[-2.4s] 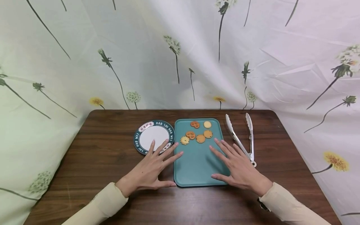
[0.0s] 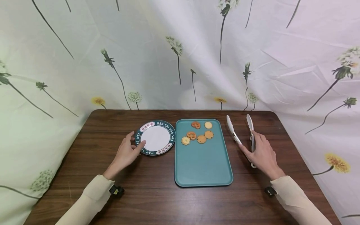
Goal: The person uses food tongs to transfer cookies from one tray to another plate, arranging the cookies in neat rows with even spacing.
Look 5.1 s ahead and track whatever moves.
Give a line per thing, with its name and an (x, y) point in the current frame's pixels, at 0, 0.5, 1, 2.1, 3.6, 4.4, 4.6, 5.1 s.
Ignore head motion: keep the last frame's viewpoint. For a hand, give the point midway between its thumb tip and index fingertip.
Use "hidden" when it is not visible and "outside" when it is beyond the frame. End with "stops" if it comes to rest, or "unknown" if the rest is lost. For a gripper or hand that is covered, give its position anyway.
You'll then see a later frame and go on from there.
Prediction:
white and metal food tongs: (245, 139) (245, 139) (245, 139) (244, 138) (241, 135) (239, 134) (237, 134) (234, 133)

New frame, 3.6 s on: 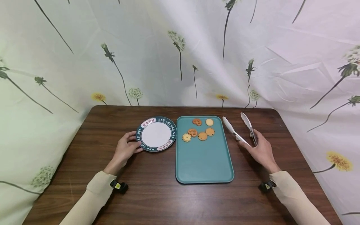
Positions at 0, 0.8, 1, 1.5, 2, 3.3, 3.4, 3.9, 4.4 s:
white and metal food tongs: (244, 133) (241, 132) (240, 132) (237, 131) (235, 132) (232, 134) (231, 134) (228, 137) (227, 139)
right hand: (240, 135) (240, 135) (238, 135) (236, 135) (232, 136) (231, 138) (231, 138) (227, 141) (225, 142)

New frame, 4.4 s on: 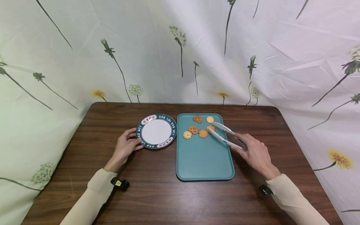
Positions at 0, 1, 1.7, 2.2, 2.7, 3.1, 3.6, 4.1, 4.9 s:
white and metal food tongs: (227, 136) (227, 137) (227, 136) (226, 136) (225, 134) (220, 131) (212, 127) (200, 124) (181, 125)
round golden-brown cookie: (211, 129) (211, 129) (211, 128) (211, 128) (210, 126) (204, 124) (196, 119) (185, 117) (166, 120)
right hand: (226, 140) (226, 140) (226, 139) (225, 139) (224, 137) (219, 135) (211, 130) (200, 127) (180, 127)

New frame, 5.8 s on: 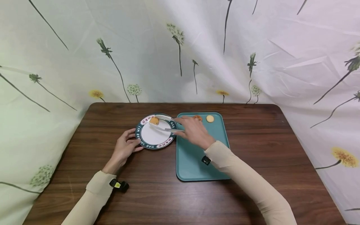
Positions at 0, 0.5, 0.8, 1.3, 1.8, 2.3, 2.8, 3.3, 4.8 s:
white and metal food tongs: (169, 124) (169, 125) (169, 125) (169, 124) (172, 123) (187, 119) (199, 118) (206, 120) (216, 135)
right hand: (166, 126) (166, 126) (166, 126) (166, 126) (170, 125) (185, 123) (197, 121) (204, 122) (214, 137)

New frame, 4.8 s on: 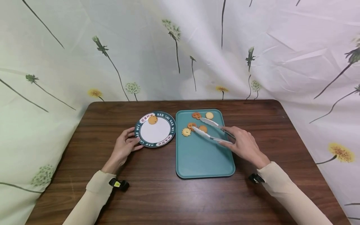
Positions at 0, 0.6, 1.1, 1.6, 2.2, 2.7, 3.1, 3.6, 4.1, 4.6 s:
white and metal food tongs: (215, 133) (218, 136) (218, 138) (218, 138) (218, 137) (218, 136) (216, 135) (209, 131) (199, 128) (192, 126)
round golden-brown cookie: (203, 129) (203, 129) (203, 129) (203, 130) (202, 129) (202, 128) (200, 127) (193, 125) (183, 122) (176, 121)
right hand: (213, 135) (216, 139) (217, 141) (217, 141) (217, 141) (216, 140) (214, 138) (208, 135) (198, 132) (191, 130)

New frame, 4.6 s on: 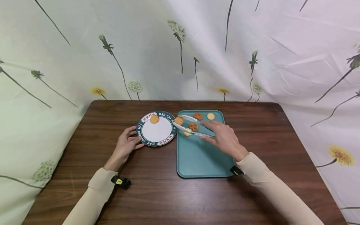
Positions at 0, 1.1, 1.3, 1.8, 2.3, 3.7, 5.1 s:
white and metal food tongs: (194, 126) (181, 125) (180, 125) (180, 125) (180, 125) (185, 124) (198, 128)
round golden-brown cookie: (179, 121) (167, 120) stops
right hand: (193, 130) (179, 128) (178, 128) (177, 128) (177, 128) (182, 126) (195, 130)

